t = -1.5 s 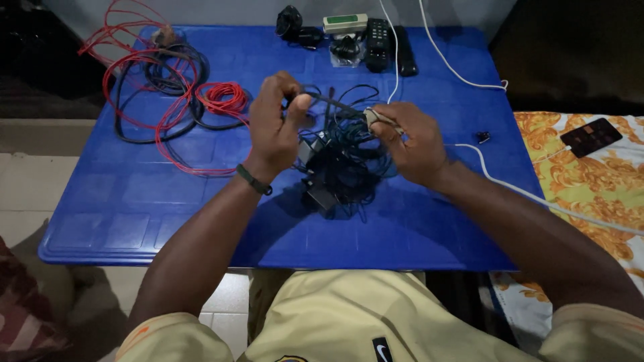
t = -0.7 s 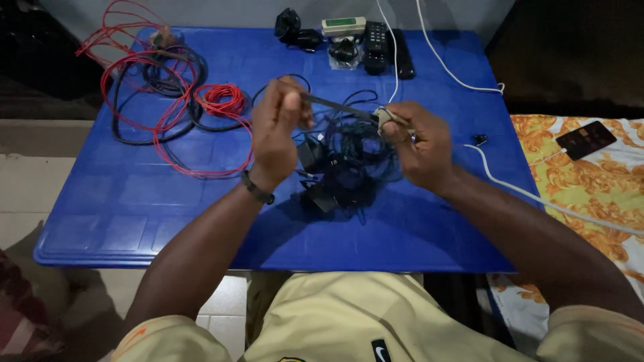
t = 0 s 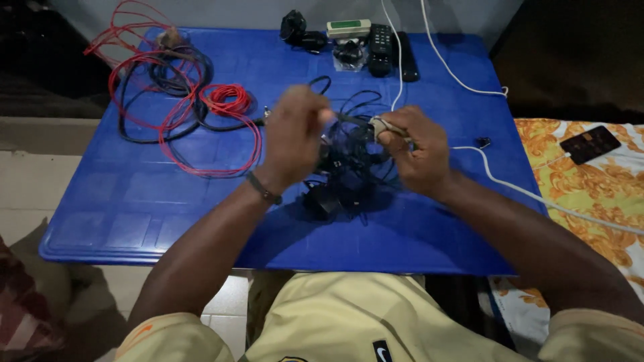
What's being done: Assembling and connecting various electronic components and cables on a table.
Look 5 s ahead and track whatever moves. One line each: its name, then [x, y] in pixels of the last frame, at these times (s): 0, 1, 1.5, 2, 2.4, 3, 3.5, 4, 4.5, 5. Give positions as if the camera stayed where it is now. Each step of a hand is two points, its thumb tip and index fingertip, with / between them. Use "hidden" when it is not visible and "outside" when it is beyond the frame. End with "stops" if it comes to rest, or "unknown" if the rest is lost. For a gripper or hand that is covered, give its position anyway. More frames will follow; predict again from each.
left hand: [330, 112]/[322, 108] [316, 101]/[312, 98] [306, 87]/[296, 86] [355, 141]/[343, 138] [344, 141]/[331, 139] [340, 125]/[337, 117] [352, 143]/[349, 137] [340, 122]/[334, 132] [346, 128]/[341, 126] [356, 141]/[350, 139]
right hand: [379, 138]/[379, 124] [377, 133]/[376, 119] [382, 130]/[380, 115] [389, 132]/[386, 115] [400, 127]/[394, 114] [387, 126]/[384, 107] [390, 123]/[384, 112] [361, 155]/[360, 147] [361, 154]/[357, 130] [377, 132]/[389, 97]

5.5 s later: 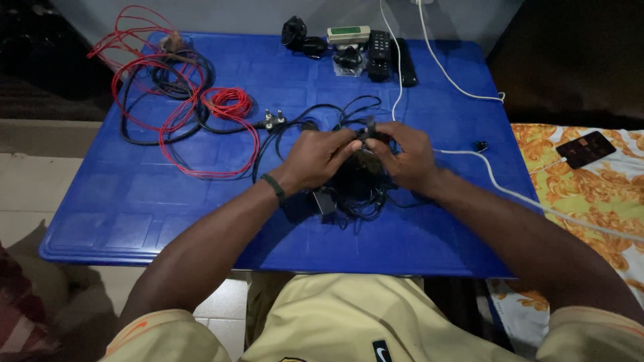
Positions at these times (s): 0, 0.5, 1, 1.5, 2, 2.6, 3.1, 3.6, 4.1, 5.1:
left hand: [359, 146]/[354, 143] [351, 146]/[346, 139] [356, 141]/[345, 123] [348, 131]/[349, 111] [333, 110]/[339, 102] [355, 138]/[354, 135] [362, 140]/[355, 134] [368, 155]/[364, 139] [363, 151]/[360, 136] [361, 148]/[358, 138]
right hand: [370, 145]/[372, 133] [357, 164]/[356, 146] [354, 169]/[343, 162] [366, 148]/[352, 142] [383, 136]/[370, 142] [396, 125]/[391, 120] [360, 148]/[357, 135] [357, 165]/[354, 161] [355, 163]/[353, 160] [348, 172]/[353, 159]

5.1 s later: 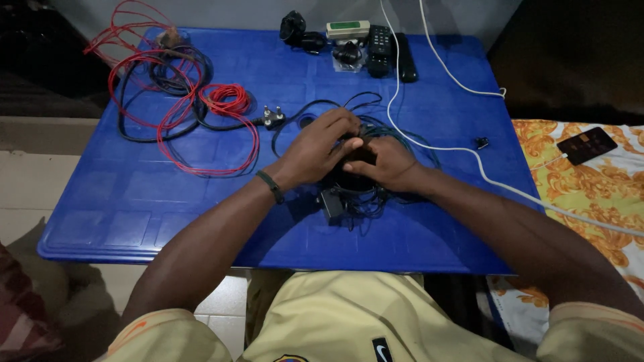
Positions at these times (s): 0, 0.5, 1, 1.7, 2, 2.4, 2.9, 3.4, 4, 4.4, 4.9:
left hand: [360, 145]/[357, 135] [361, 147]/[356, 134] [362, 153]/[355, 133] [360, 155]/[356, 133] [360, 155]/[355, 133] [361, 156]/[356, 134] [360, 154]/[354, 134] [362, 149]/[356, 127] [357, 144]/[355, 132] [361, 147]/[368, 121] [348, 145]/[370, 123]

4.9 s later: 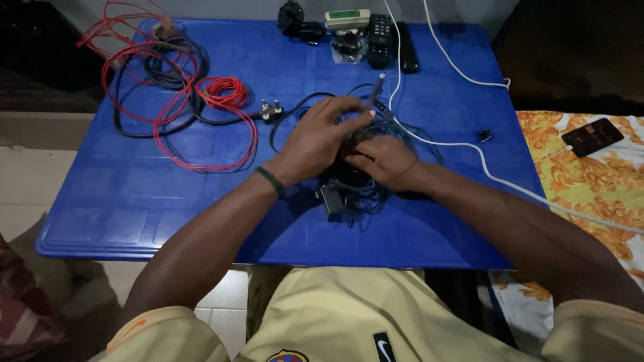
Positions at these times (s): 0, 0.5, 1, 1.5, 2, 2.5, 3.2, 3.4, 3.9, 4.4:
left hand: [348, 139]/[370, 116] [346, 118]/[344, 108] [346, 116]/[344, 105] [345, 125]/[346, 115] [339, 116]/[342, 108] [342, 117]/[354, 114] [345, 136]/[356, 135] [350, 154]/[363, 136] [353, 143]/[369, 124] [355, 140]/[358, 132]
right hand: [352, 162]/[353, 158] [375, 137]/[369, 135] [366, 145]/[369, 135] [365, 142]/[365, 126] [365, 144]/[359, 128] [376, 143]/[371, 139] [363, 161]/[368, 141] [353, 182]/[352, 163] [368, 149]/[378, 135] [371, 134]/[372, 121]

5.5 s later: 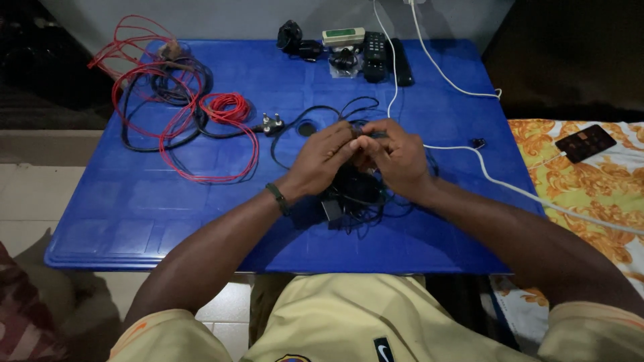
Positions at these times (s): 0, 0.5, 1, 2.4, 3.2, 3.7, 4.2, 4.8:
left hand: [358, 143]/[354, 146] [360, 141]/[359, 141] [355, 139]/[352, 135] [343, 127]/[344, 132] [352, 141]/[344, 141] [354, 136]/[340, 138] [353, 136]/[348, 123] [356, 140]/[350, 123]
right hand: [362, 142]/[364, 131] [361, 145]/[371, 132] [365, 147]/[366, 133] [363, 140]/[364, 150] [363, 143]/[354, 145] [360, 138]/[355, 142] [364, 134]/[360, 135] [370, 131]/[364, 130]

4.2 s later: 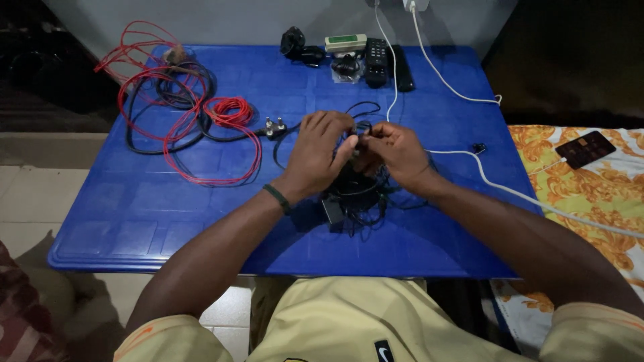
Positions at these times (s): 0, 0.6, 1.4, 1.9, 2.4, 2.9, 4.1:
left hand: [354, 140]/[350, 127] [358, 144]/[352, 127] [354, 136]/[345, 124] [356, 139]/[352, 126] [354, 140]/[352, 135] [357, 150]/[354, 144] [358, 137]/[345, 137]

